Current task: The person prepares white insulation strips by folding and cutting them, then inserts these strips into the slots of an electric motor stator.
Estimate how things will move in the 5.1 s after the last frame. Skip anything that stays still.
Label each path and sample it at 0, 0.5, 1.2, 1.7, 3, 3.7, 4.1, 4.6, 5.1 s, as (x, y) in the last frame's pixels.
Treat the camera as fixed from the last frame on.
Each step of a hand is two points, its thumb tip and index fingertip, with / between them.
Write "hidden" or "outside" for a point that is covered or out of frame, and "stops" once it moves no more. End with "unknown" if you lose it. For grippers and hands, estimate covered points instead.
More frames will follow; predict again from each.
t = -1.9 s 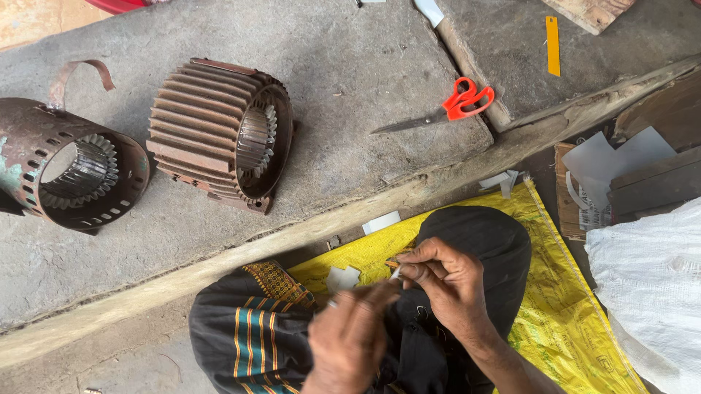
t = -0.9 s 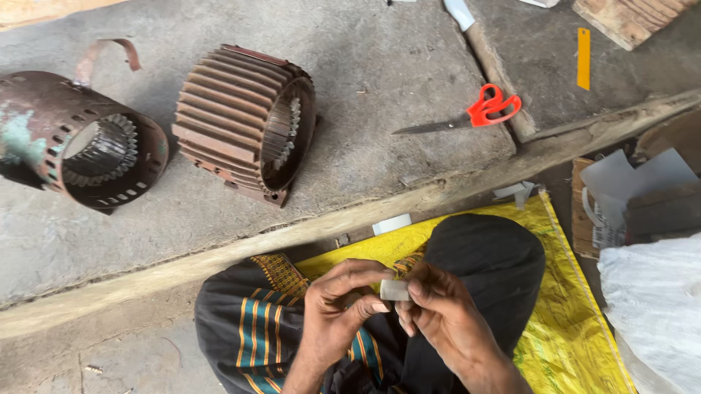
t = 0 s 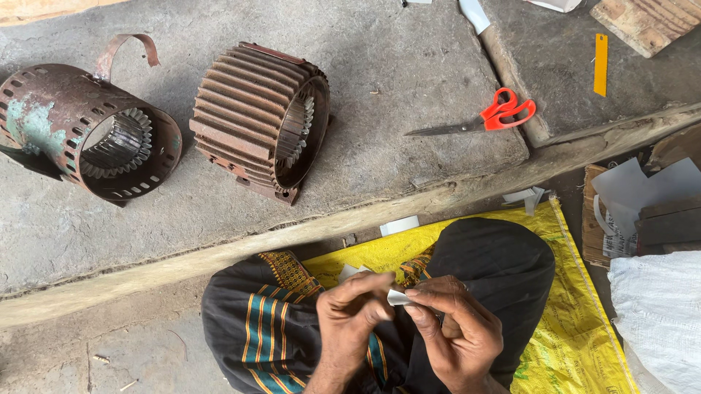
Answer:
folded white insulation strip: (400, 298) (404, 301) (383, 291) (348, 168) (315, 141) (316, 143) (314, 147) (317, 174) (328, 169)
left hand: (392, 307)/(390, 279) (391, 307)/(391, 287) (381, 289)/(379, 280) (207, 168)/(211, 164) (222, 168)/(223, 174) (224, 170)/(223, 177) (224, 171)/(224, 178) (302, 245)/(297, 232) (317, 264)/(323, 254)
right hand: (413, 305)/(418, 291) (411, 309)/(420, 290) (395, 294)/(398, 280) (348, 168)/(345, 160) (307, 141)/(309, 136) (311, 143)/(312, 136) (320, 150)/(316, 138) (323, 186)/(340, 168) (338, 172)/(335, 161)

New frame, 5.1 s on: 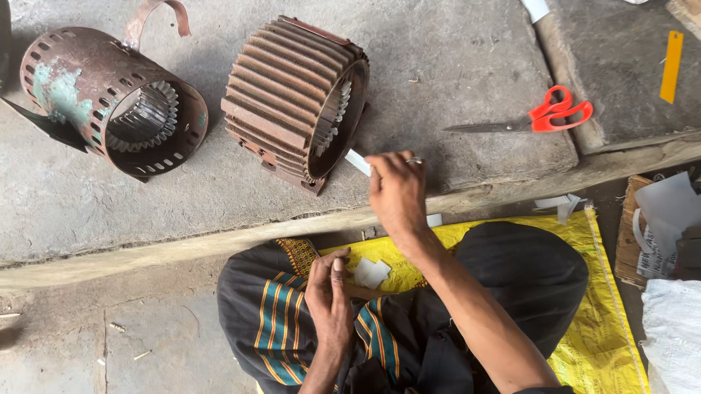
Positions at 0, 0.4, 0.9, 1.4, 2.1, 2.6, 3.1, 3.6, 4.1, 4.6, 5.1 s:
folded white insulation strip: (359, 163) (367, 274) (386, 281) (381, 283) (381, 284) (377, 282) (369, 232) hidden hidden hidden hidden
left hand: (341, 262)/(347, 252) (352, 267)/(356, 252) (375, 292)/(370, 270) (379, 287)/(376, 271) (375, 281)/(373, 273) (377, 282)/(374, 274) (352, 241)/(351, 231) (220, 164)/(220, 161) (231, 166)/(230, 164) (231, 166)/(233, 166) (235, 165)/(235, 168)
right hand: (370, 167)/(368, 155) (383, 275)/(378, 254) (386, 301)/(397, 270) (397, 290)/(398, 278) (385, 294)/(389, 282) (382, 288)/(386, 281) (368, 234)/(368, 228) (341, 136)/(343, 130) (340, 133)/(347, 134) (352, 131)/(356, 121) (352, 125)/(359, 119)

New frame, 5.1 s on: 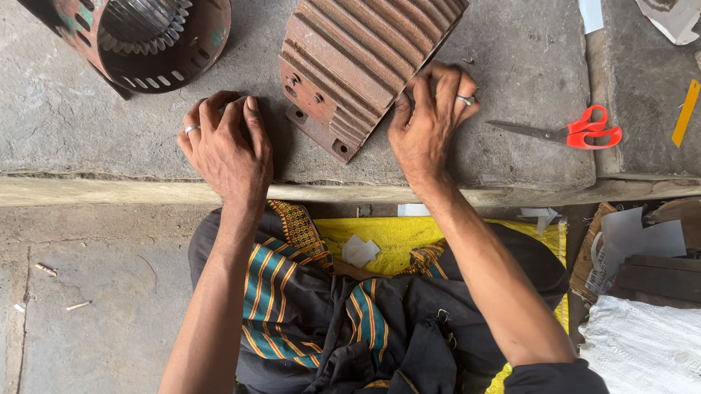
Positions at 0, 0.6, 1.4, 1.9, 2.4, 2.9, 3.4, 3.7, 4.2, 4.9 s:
folded white insulation strip: hidden (414, 99) (409, 106) (405, 106) (401, 107) (391, 109) (384, 110) (381, 109) (377, 110) (369, 106)
rusty ribbed motor stator: (367, 57) (367, 57) (367, 57) (367, 57) (367, 57) (341, 78) (325, 77) (319, 75) (330, 65) (325, 66)
left hand: (251, 101)/(245, 104) (251, 102)/(246, 105) (252, 101)/(246, 102) (249, 102)/(245, 104) (244, 86)/(248, 85) (288, 50)/(296, 62) (271, 73)/(276, 68) (260, 68)/(267, 68) (243, 74)/(252, 71) (243, 76)/(252, 73)
right hand: (398, 91)/(409, 86) (399, 92)/(414, 90) (402, 100)/(412, 90) (405, 96)/(401, 99) (394, 118)/(416, 100) (399, 119)/(403, 113) (397, 120)/(400, 108) (393, 117)/(407, 87) (382, 112)/(406, 85) (378, 103)/(394, 89)

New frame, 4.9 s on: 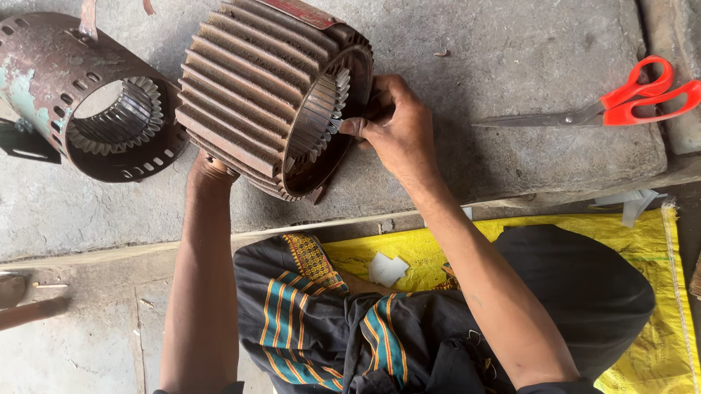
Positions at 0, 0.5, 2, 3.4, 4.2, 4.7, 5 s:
rusty ribbed motor stator: (276, 98) (279, 105) (294, 99) (295, 121) (299, 130) stops
left hand: (232, 121)/(246, 110) (236, 122)/(246, 109) (241, 133)/(253, 118) (340, 202)/(214, 178) (414, 326)/(397, 292) (427, 384)/(451, 366) outside
right hand: (342, 119)/(360, 95) (337, 127)/(358, 97) (346, 121)/(372, 98) (440, 284)/(440, 272) (573, 355)/(596, 351) outside outside

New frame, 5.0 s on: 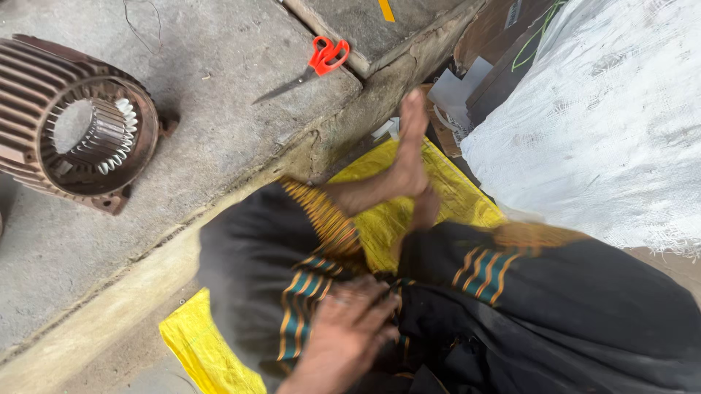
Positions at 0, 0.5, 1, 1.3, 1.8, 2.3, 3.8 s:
left hand: (389, 331)/(389, 296) (344, 184)/(345, 181) (357, 147)/(352, 132) (406, 127)/(414, 108) (338, 315)/(338, 290) (336, 294)/(340, 287) (341, 344)/(329, 321)
right hand: (569, 277)/(583, 282) (574, 349)/(590, 354) (463, 257)/(461, 248) (430, 203)/(426, 196) (359, 322)/(361, 282) (406, 340)/(409, 326) (317, 260)/(306, 237)

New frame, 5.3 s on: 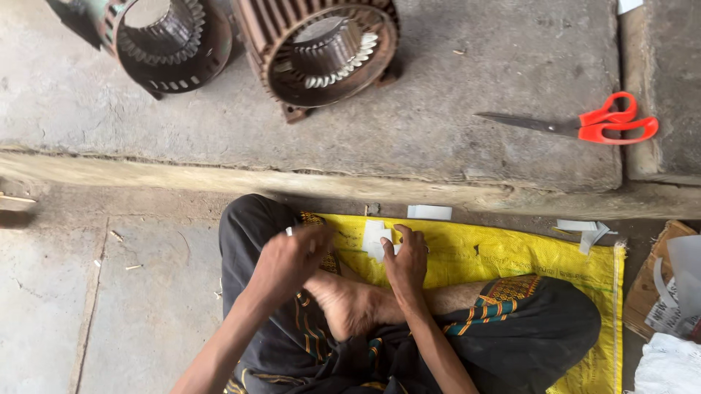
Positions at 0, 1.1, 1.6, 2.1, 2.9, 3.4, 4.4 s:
rusty ribbed motor stator: (320, 46) (320, 46) (320, 46) (320, 46) (320, 46) (320, 46) (297, 20)
left hand: (322, 243)/(328, 230) (322, 209)/(324, 195) (324, 210)/(326, 197) (326, 212)/(328, 198) (326, 213)/(327, 198) (324, 212)/(326, 198) (328, 111)/(250, 38)
right hand: (381, 239)/(398, 226) (353, 74)/(356, 66) (361, 70)/(363, 71) (359, 69)/(369, 71) (358, 65)/(370, 69) (367, 60)/(373, 68) (302, 43)/outside

